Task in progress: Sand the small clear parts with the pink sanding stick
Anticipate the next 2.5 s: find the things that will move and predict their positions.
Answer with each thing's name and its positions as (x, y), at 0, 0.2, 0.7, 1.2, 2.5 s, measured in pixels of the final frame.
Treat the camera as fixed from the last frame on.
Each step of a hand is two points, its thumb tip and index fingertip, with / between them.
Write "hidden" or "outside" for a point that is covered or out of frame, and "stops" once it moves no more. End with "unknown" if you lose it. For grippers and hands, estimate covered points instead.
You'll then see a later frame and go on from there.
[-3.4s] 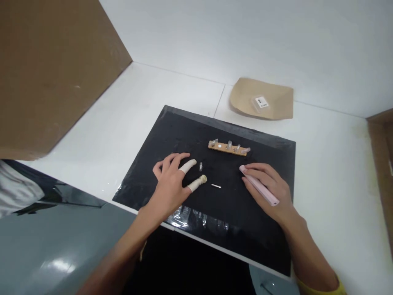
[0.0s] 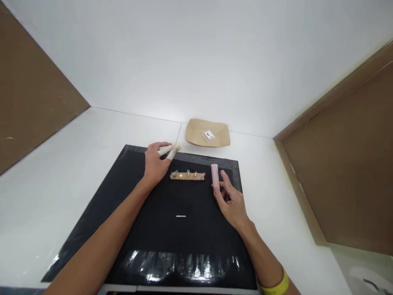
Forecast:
pink sanding stick: (216, 178) (214, 184) (226, 192) (233, 206) (218, 186)
right hand: (216, 188)/(219, 171) (216, 191)/(211, 181) (234, 195)/(222, 185) (230, 194)/(215, 179) (213, 196)/(210, 185)

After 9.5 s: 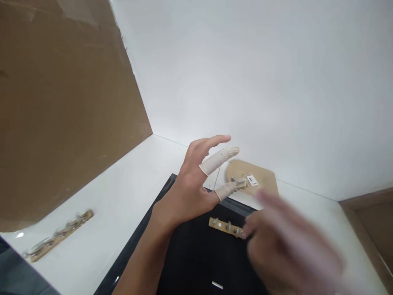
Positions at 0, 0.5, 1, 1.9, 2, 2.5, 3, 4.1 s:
pink sanding stick: (298, 234) (310, 272) outside outside outside outside outside outside
small clear nail tip: (240, 183) (257, 198) (234, 220) (208, 243) (207, 246) (203, 245) (205, 247) (220, 225)
left hand: (238, 185)/(245, 155) (253, 202)/(257, 174) (221, 233)/(223, 202) (205, 245)/(202, 227) (205, 246)/(202, 228) (205, 245)/(205, 241) (205, 245)/(206, 245) (219, 224)/(222, 222)

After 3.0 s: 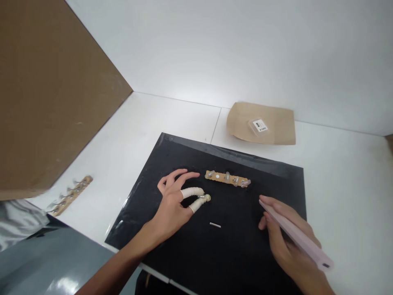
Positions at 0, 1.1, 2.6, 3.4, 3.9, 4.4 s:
pink sanding stick: (295, 234) (291, 232) (198, 249) (160, 200) (171, 188) (171, 188)
small clear nail tip: (202, 197) (216, 176) hidden hidden hidden hidden
left hand: (202, 195)/(203, 194) (215, 175)/(218, 173) (180, 197)/(215, 195) (138, 174)/(154, 170) unknown
right hand: (267, 213)/(267, 202) (267, 214)/(270, 201) (202, 262)/(192, 250) (163, 199)/(159, 193) (185, 186)/(171, 179) (249, 186)/(258, 160)

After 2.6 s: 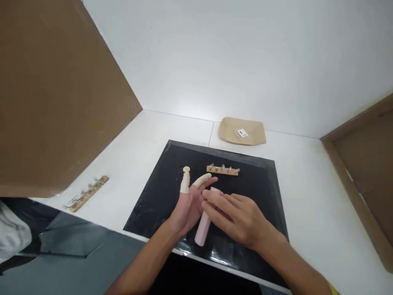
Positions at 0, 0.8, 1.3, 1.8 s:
pink sanding stick: (206, 218) (169, 194) (178, 185) (177, 185)
left hand: (194, 174)/(216, 178) (155, 169)/(164, 168) unknown
right hand: (213, 209)/(205, 206) (176, 185)/(171, 184) (191, 177)/(180, 173) (240, 176)/(244, 157)

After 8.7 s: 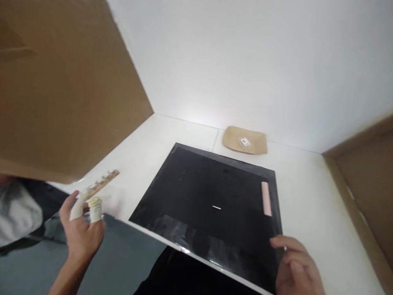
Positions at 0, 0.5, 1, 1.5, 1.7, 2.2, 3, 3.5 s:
wooden holder strip with five clear tips: (101, 184) (101, 184) (101, 184) (101, 184) (101, 184) (111, 185) (219, 173) (219, 173)

